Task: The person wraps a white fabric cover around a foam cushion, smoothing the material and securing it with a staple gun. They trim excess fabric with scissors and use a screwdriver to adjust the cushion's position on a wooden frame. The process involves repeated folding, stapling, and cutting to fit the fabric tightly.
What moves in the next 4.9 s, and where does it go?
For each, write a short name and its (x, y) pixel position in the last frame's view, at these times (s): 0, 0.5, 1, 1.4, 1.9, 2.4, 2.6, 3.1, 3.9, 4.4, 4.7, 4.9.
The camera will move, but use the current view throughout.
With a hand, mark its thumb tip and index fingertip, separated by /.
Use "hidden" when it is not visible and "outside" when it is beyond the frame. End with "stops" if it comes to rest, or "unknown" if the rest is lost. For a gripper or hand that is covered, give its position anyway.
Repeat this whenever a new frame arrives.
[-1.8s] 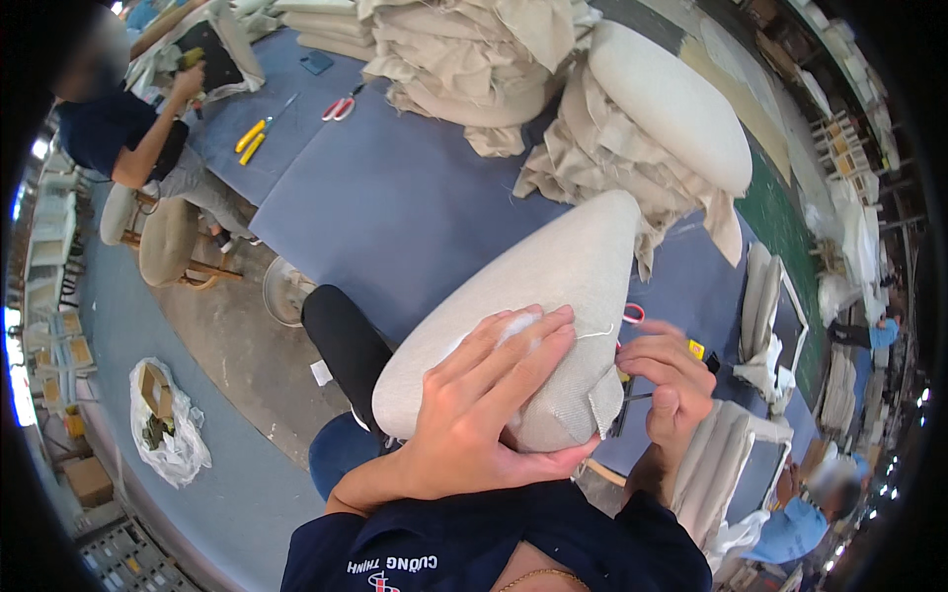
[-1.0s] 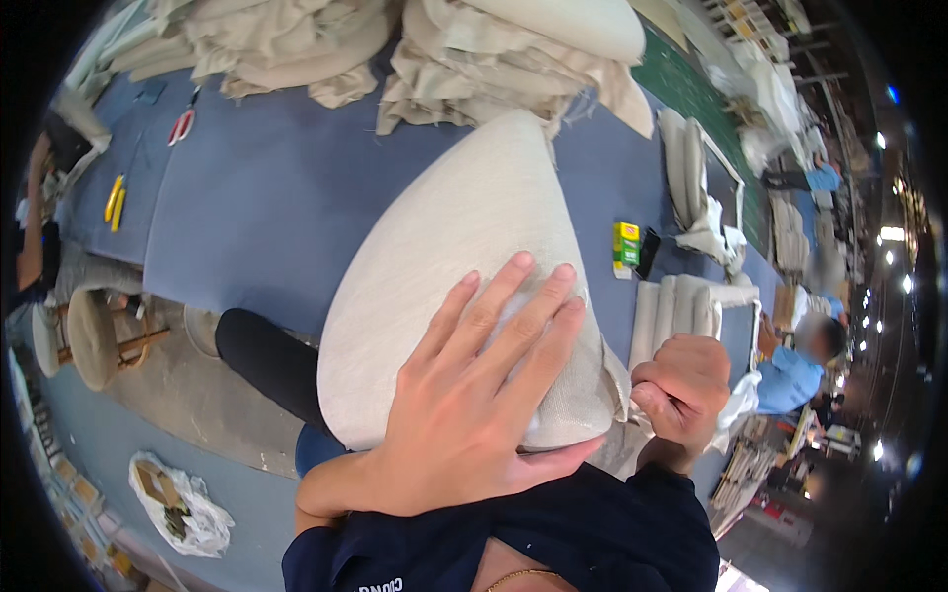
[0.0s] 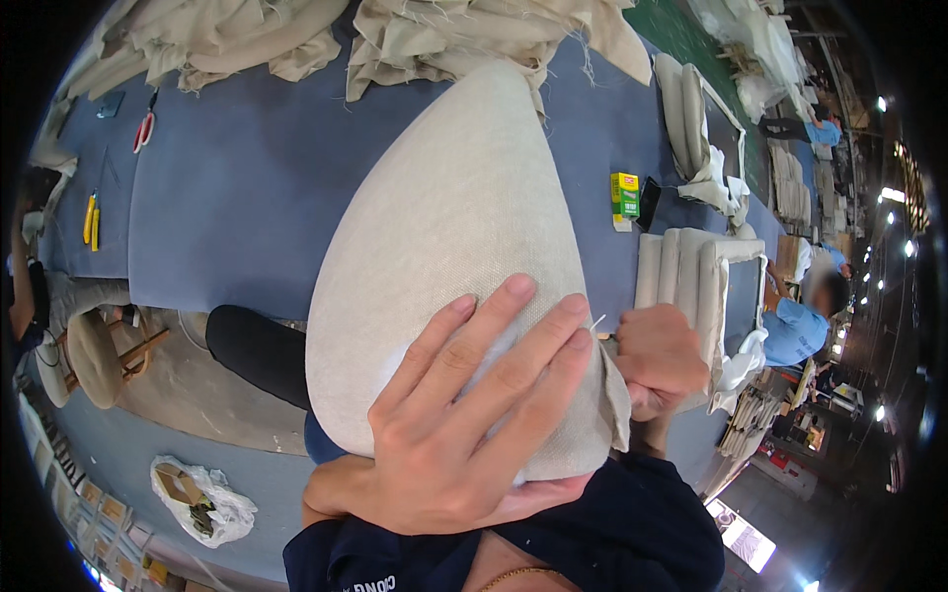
beige fabric-covered seat cushion: (456, 266) (453, 274) (409, 289) (262, 364) (224, 329) (224, 329) (224, 329) (224, 329) (210, 289) (242, 217) (253, 225) (258, 224)
long thin metal upholstery needle: hidden hidden hidden hidden (180, 58) (177, 29) (176, 19) (152, 67) hidden outside (335, 21) (343, 59)
wad of white stuffing fiber: (394, 366) (395, 361) (293, 311) (207, 260) (169, 122) (178, 71) (182, 58) (187, 90) (224, 312) hidden hidden hidden
small tuft of white stuffing fiber: hidden hidden hidden hidden hidden hidden hidden (211, 41) outside (298, 70) (267, 121) (256, 138)
left hand: (571, 445)/(572, 341) (570, 434)/(578, 334) (550, 441)/(566, 344) (282, 242)/(241, 145) (205, 99)/(137, 44) (206, 60)/(192, 49) (199, 66)/(201, 80) (199, 78)/(243, 106) (287, 284)/(238, 313) (158, 93)/(186, 148) (171, 141)/(201, 195) (179, 145)/(205, 194)
right hand: (592, 418)/(603, 374) (606, 410)/(612, 374) (616, 386)/(623, 353) outside (180, 96)/(186, 95) (181, 69)/(197, 78) (202, 51)/(199, 66) (171, 74)/(205, 83) outside (290, 60)/(296, 31) (267, 108)/(333, 93) (289, 157)/(348, 137)

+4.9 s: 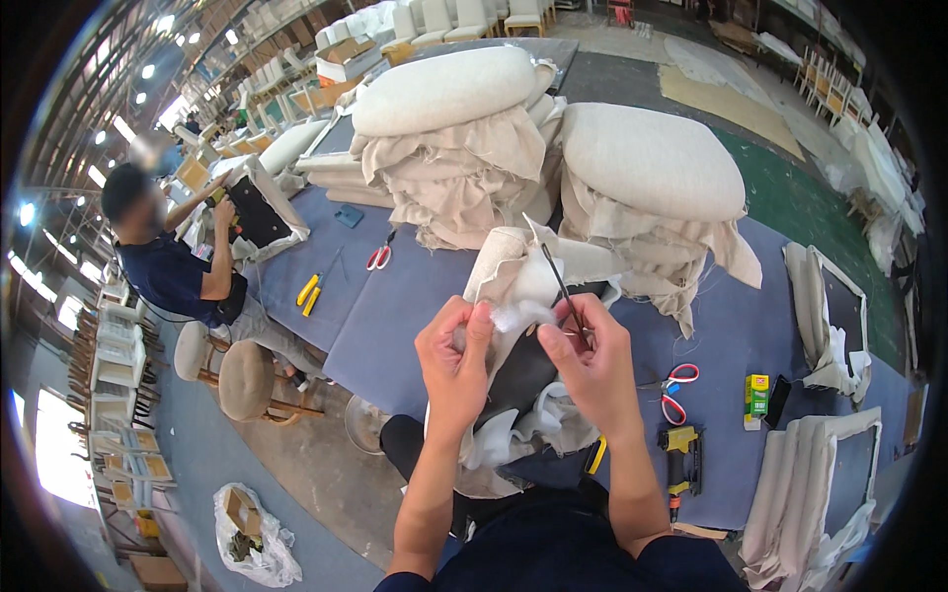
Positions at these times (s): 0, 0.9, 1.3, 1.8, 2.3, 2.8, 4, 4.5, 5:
beige fabric-covered seat cushion: (518, 352) (524, 341) (521, 345) (524, 344) (575, 355) (610, 384) (624, 405) (633, 416) (619, 409)
long thin metal upholstery needle: (563, 290) (541, 334) (540, 339) (556, 366) hidden hidden hidden hidden hidden
left hand: (486, 303)/(483, 330) (491, 326)/(471, 357) (519, 347)/(502, 368) (511, 356)/(496, 374) (574, 420)/(556, 398) (641, 424)/(668, 363) (674, 436)/(680, 421) (680, 448)/(687, 432) (656, 423)/(670, 401)
right hand: (535, 330)/(559, 329) (572, 364)/(565, 357) (550, 367)/(549, 362) (569, 389)/(567, 383) (597, 417)/(593, 407) (629, 463)/(631, 452) (643, 472)/(646, 475) (633, 478)/(642, 466) (622, 470)/(624, 467)

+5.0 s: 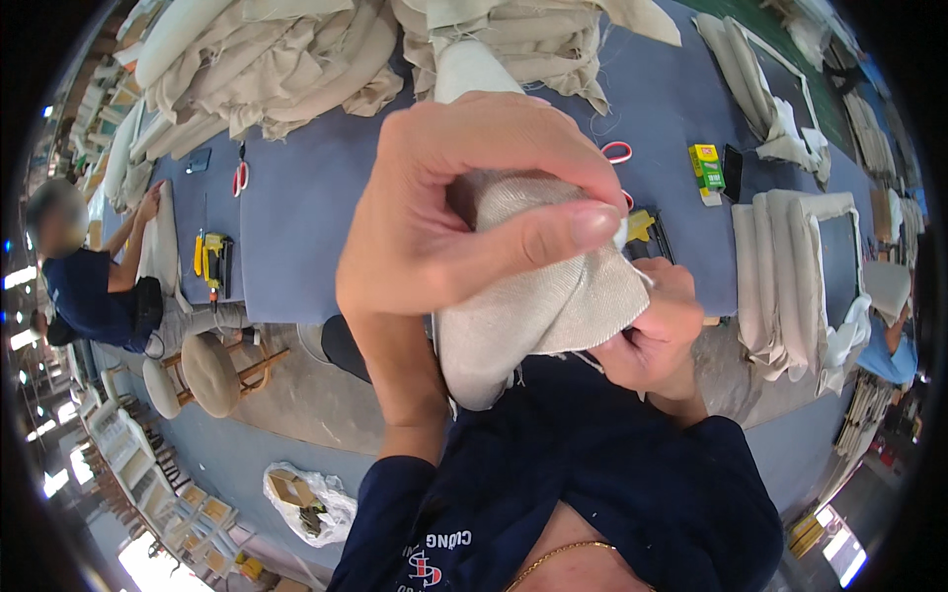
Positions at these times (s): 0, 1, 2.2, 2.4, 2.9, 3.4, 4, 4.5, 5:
beige fabric-covered seat cushion: (511, 244) (516, 250) (442, 248) (438, 249) (431, 248) (300, 310) (293, 296) (351, 294) (379, 291)
long thin metal upholstery needle: hidden hidden hidden hidden hidden (448, 259) (313, 275) hidden hidden
left hand: (595, 247)/(608, 200) (619, 281)/(639, 237) (488, 330)/(472, 257) (495, 348)/(481, 282) (530, 332)/(514, 270) (269, 302)/(209, 286) (278, 331)/(246, 314) (419, 369)/(321, 282) (501, 373)/(402, 293)
right hand: (570, 319)/(572, 312) (616, 334)/(627, 328) (515, 360)/(490, 325) (502, 370)/(478, 340) (506, 365)/(497, 339) (459, 264)/(459, 253) (329, 273)/(340, 266) (476, 281)/(509, 252) (530, 332)/(556, 271)

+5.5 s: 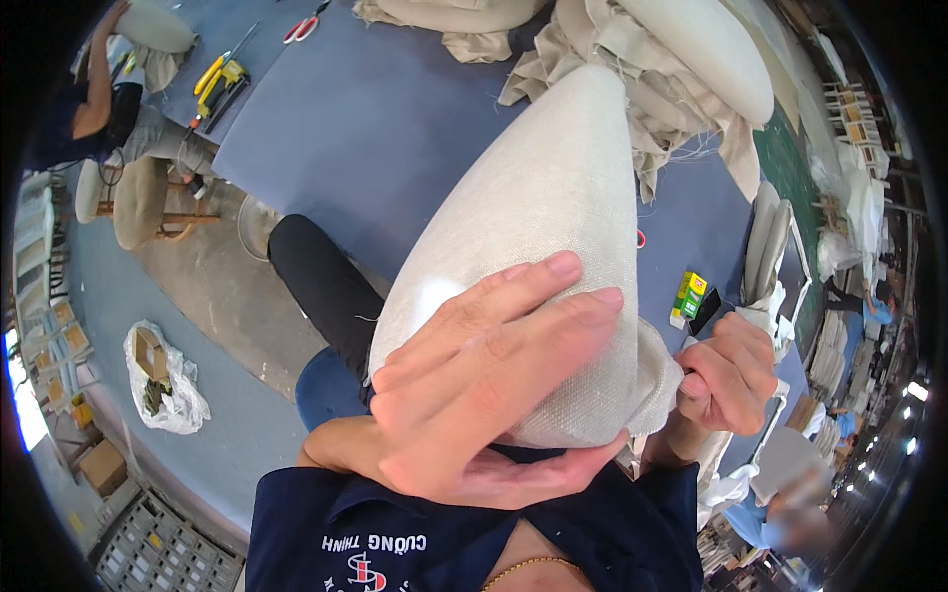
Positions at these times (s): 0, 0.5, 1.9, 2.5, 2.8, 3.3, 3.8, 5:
beige fabric-covered seat cushion: (526, 266) (536, 264) (465, 242) (512, 255) (522, 252) (462, 179) (536, 133) (511, 174)
long thin metal upholstery needle: hidden hidden hidden (743, 143) (732, 101) outside (593, 207) hidden
wad of white stuffing fiber: (436, 300) (460, 322) (492, 218) (264, 272) (255, 272) hidden hidden hidden
left hand: (586, 413)/(587, 312) (614, 432)/(616, 340) (603, 329)/(586, 181) (234, 281)/(240, 269) (242, 317)/(244, 320) (385, 300)/(338, 255) (443, 209)/(446, 74) (669, 165)/(630, 109)
right hand: (650, 391)/(678, 346) (638, 413)/(666, 359) (727, 329)/(719, 327) (696, 163)/(667, 128) (638, 146)/(681, 156) (628, 46)/(601, 45) (589, 210)/(597, 204) (681, 97)/(663, 72)

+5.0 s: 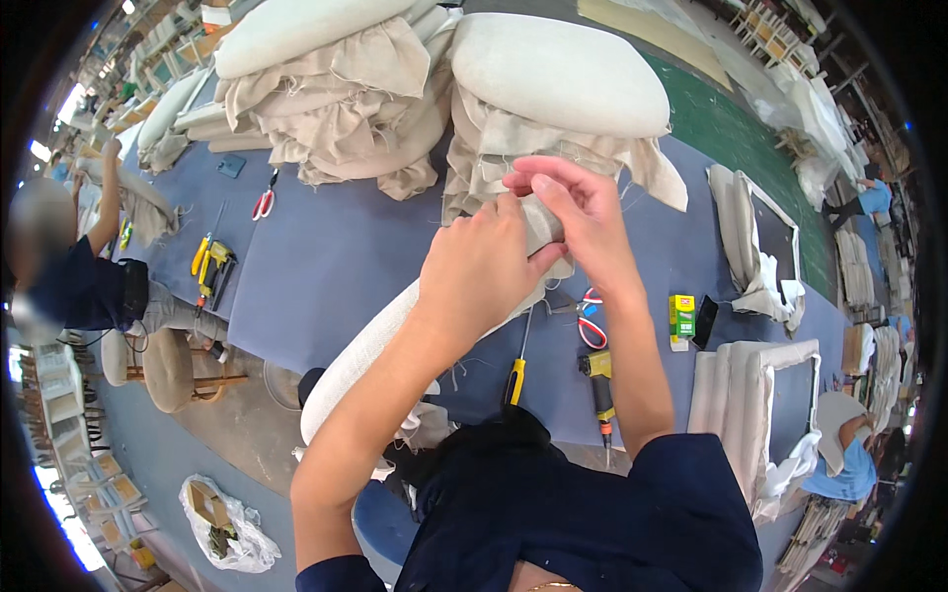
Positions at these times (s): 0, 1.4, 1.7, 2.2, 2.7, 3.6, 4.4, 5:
beige fabric-covered seat cushion: (430, 318) (431, 256) (399, 294) (397, 317) (413, 300) (394, 294) (396, 298) (405, 275)
yellow pneumatic staple gun: (600, 385) (600, 385) (602, 380) (600, 243) (543, 188) (516, 193) (507, 210) (483, 218)
left hand: (554, 249)/(506, 217) (482, 169)/(478, 122) (486, 172)/(480, 120) (499, 168)/(491, 117) (476, 165)/(484, 122) (419, 122)/(439, 119) (444, 172)/(468, 120) (408, 133)/(415, 150)
right hand: (537, 184)/(518, 169) (552, 305)/(560, 286) (586, 389)/(616, 367) (578, 236)/(585, 243) (517, 211)/(538, 186) (486, 219)/(494, 201) (482, 220)/(500, 198) (457, 227)/(486, 206)

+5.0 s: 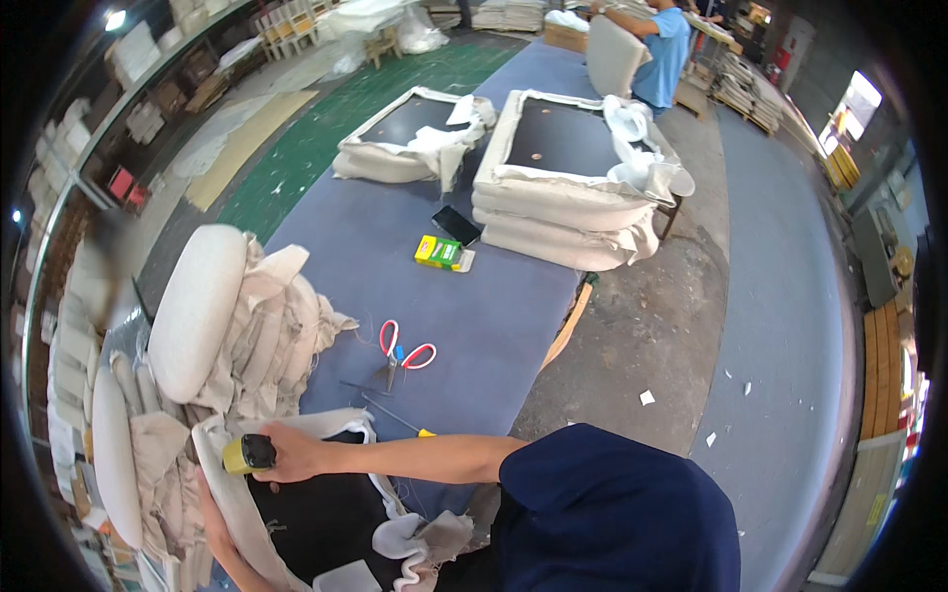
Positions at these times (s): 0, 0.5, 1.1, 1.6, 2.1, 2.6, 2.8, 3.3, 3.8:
beige fabric-covered seat cushion: (304, 511) (309, 542) (305, 542) (303, 552) (309, 563) (313, 555) (310, 555) (315, 537) (373, 499)
yellow pneumatic staple gun: (252, 454) (246, 475) (270, 478) (269, 493) (299, 509) (302, 518) (316, 518) (399, 418) (395, 447)
left hand: (198, 470)/(217, 464) (230, 479)/(195, 456) (227, 488)/(210, 464) (246, 509)/(206, 486) (251, 537)/(222, 500) (273, 543)/(227, 520) (283, 552)/(228, 521) outside (407, 591)/(405, 578)
right hand: (261, 470)/(254, 442) (257, 474)/(250, 457) (284, 485)/(279, 465) (283, 503)/(277, 483) (306, 518)/(301, 503) (314, 535)/(308, 517) (328, 539)/(319, 523) (417, 428)/(397, 407) (313, 385)/(304, 351)

